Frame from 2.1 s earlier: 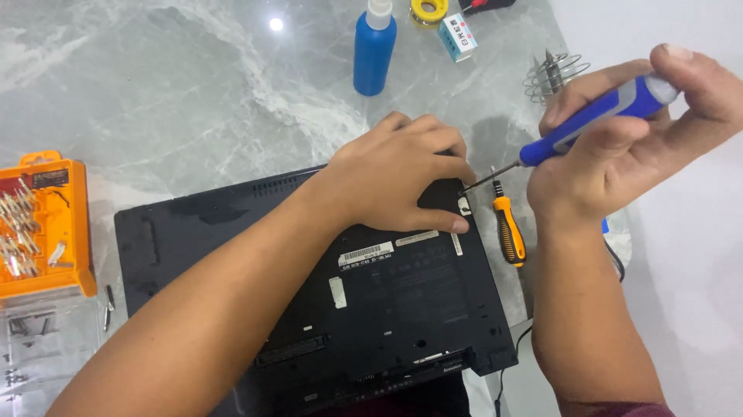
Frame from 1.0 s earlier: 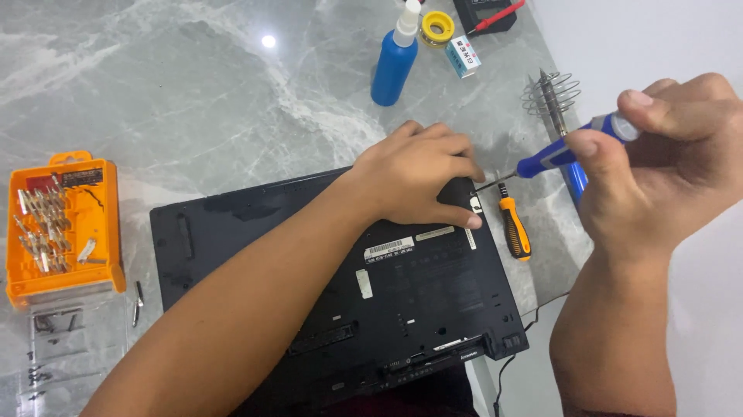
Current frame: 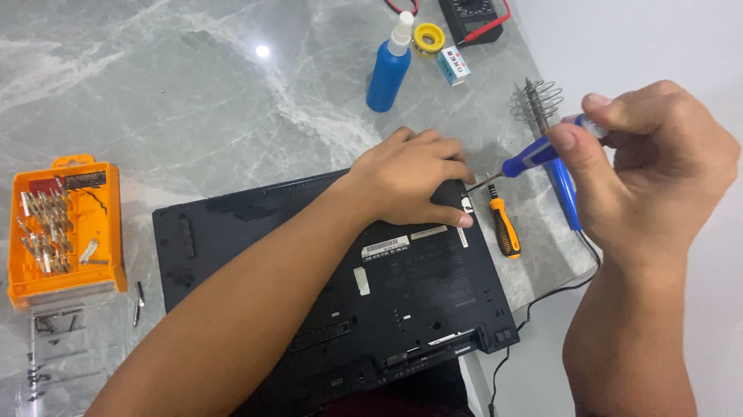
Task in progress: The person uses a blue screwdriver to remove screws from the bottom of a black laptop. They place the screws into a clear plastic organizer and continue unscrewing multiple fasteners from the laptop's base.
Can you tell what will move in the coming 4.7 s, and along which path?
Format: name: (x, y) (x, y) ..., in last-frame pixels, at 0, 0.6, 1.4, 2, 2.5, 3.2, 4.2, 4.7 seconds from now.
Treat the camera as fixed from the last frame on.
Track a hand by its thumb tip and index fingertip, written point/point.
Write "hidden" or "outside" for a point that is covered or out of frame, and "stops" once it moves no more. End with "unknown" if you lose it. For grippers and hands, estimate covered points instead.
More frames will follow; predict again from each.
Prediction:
blue screwdriver with grey grip: (536, 154) (534, 161) (533, 152) (545, 146) (545, 140) stops
left hand: (468, 226)/(468, 185) (469, 226)/(469, 186) (487, 186)/(490, 188) (478, 179)/(487, 184) (478, 178)/(488, 182) (461, 219)/(465, 190) stops
right hand: (558, 123)/(601, 124) (554, 138)/(585, 134) (574, 138)/(572, 110) (605, 128)/(593, 97) (588, 111)/(596, 91) (605, 122)/(605, 93) (603, 129)/(601, 94) (591, 122)/(612, 92)

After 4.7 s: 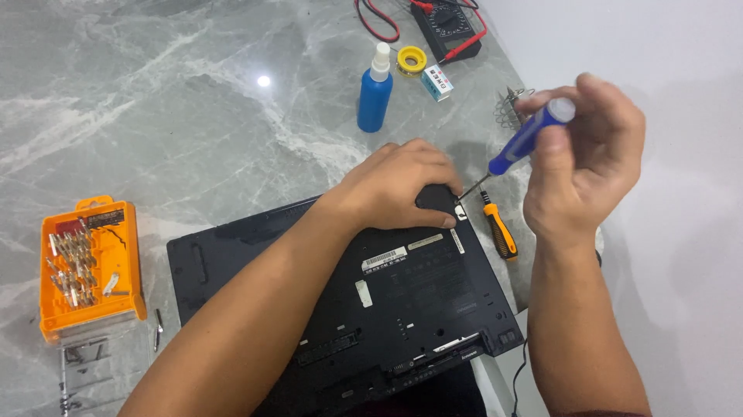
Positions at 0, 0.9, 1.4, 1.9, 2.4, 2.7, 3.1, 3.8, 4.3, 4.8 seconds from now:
left hand: (453, 223)/(458, 197) (445, 199)/(457, 196) stops
right hand: (553, 126)/(570, 97) (546, 133)/(567, 110) (540, 131)/(575, 101) (557, 133)/(569, 101) (548, 128)/(577, 99) (554, 130)/(580, 100) (552, 129)/(578, 102) (550, 134)/(579, 102) (558, 141)/(574, 102) (532, 141)/(565, 101)

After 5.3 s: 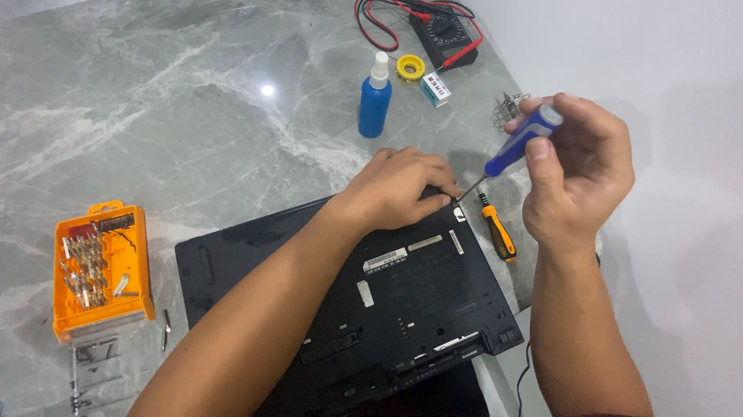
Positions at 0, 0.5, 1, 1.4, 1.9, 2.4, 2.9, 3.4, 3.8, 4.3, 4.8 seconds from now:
blue screwdriver with grey grip: (512, 151) (512, 150) (511, 150) (506, 158) (508, 157) (510, 155) (512, 150) (510, 154) (515, 149) (531, 151) (530, 166)
left hand: (446, 198)/(460, 197) (447, 199)/(461, 197) (447, 199)/(460, 196) (447, 200)/(459, 200) (446, 200)/(459, 199) (447, 200)/(461, 198) (447, 199)/(460, 198) (447, 200)/(459, 198) (447, 200)/(459, 199) (447, 202)/(460, 200) (453, 222)/(462, 206)
right hand: (537, 135)/(558, 107) (539, 137)/(560, 107) (536, 138)/(558, 108) (531, 150)/(549, 125) (525, 150)/(551, 115) (534, 141)/(552, 113) (540, 135)/(549, 105) (523, 141)/(555, 109) (541, 133)/(561, 105) (569, 133)/(595, 105) (559, 146)/(584, 121)

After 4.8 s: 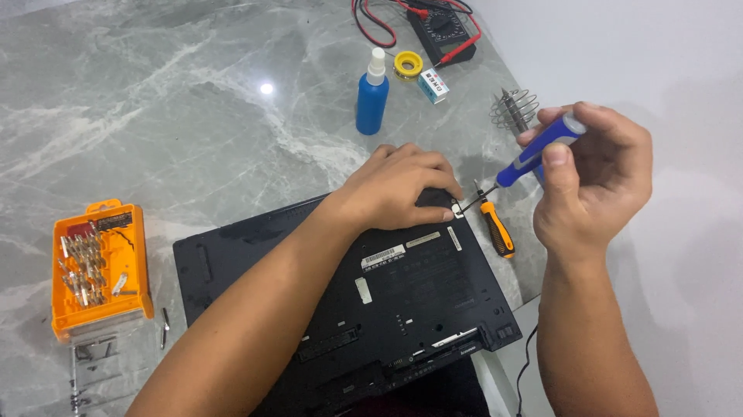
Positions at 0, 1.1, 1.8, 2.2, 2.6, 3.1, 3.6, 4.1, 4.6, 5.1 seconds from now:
blue screwdriver with grey grip: (527, 161) (519, 166) (512, 172) (514, 161) (512, 167) (520, 160) stops
left hand: (452, 218)/(460, 203) (452, 216)/(461, 216) (462, 235)/(463, 215) stops
right hand: (556, 140)/(582, 115) (551, 151)/(557, 127) (531, 166)/(546, 133) (538, 145)/(549, 119) (537, 154)/(543, 126) (552, 144)/(561, 113) (546, 148)/(550, 119) (529, 150)/(549, 124) (531, 155)/(553, 122) (537, 148)/(555, 116)

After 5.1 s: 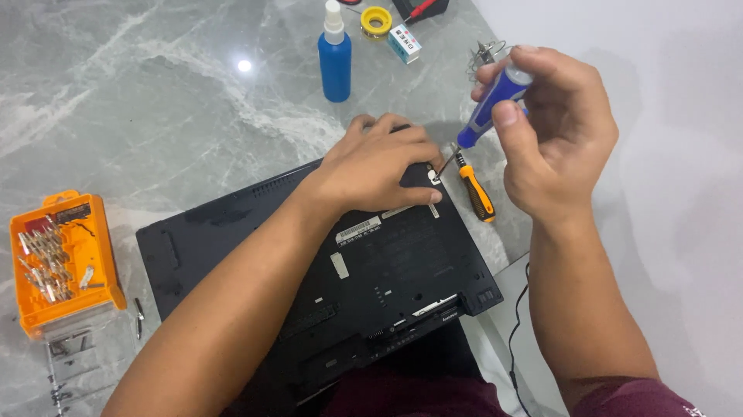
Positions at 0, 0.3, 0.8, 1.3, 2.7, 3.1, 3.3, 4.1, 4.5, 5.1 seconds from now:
blue screwdriver with grey grip: (483, 118) (485, 117) (502, 104) (547, 89) hidden hidden (501, 125) (482, 100) stops
left hand: (439, 200)/(437, 175) (438, 200)/(436, 175) (437, 198)/(442, 164) (431, 170)/(425, 168) outside/(6, 329) (135, 257)/(145, 235) (357, 199)/(371, 177) (430, 182)/(427, 163) (429, 182)/(438, 169) (430, 183)/(438, 169)
right hand: (504, 100)/(521, 61) (509, 97)/(525, 59) (535, 82)/(561, 38) (610, 77)/(669, 34) unknown

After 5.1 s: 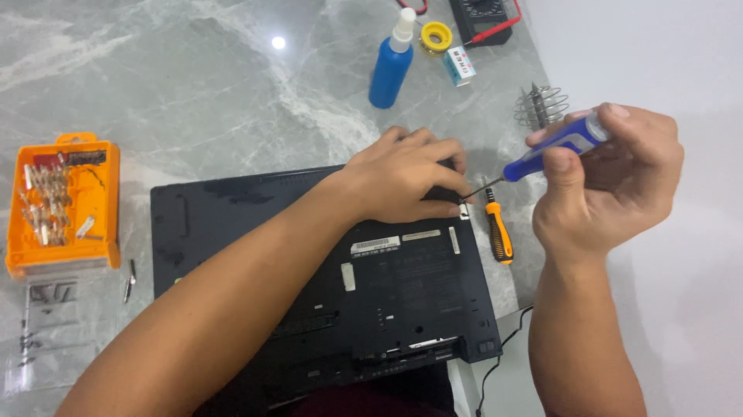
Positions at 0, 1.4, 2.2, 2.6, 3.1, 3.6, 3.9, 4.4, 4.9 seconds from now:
left hand: (456, 216)/(466, 203) (461, 221)/(465, 200) (471, 222)/(461, 202) stops
right hand: (564, 144)/(607, 118) (581, 131)/(593, 111) (570, 148)/(576, 109) (562, 127)/(578, 99) (557, 143)/(586, 95) (582, 134)/(589, 101) (578, 137)/(584, 95) (582, 125)/(605, 90) (594, 128)/(600, 98)

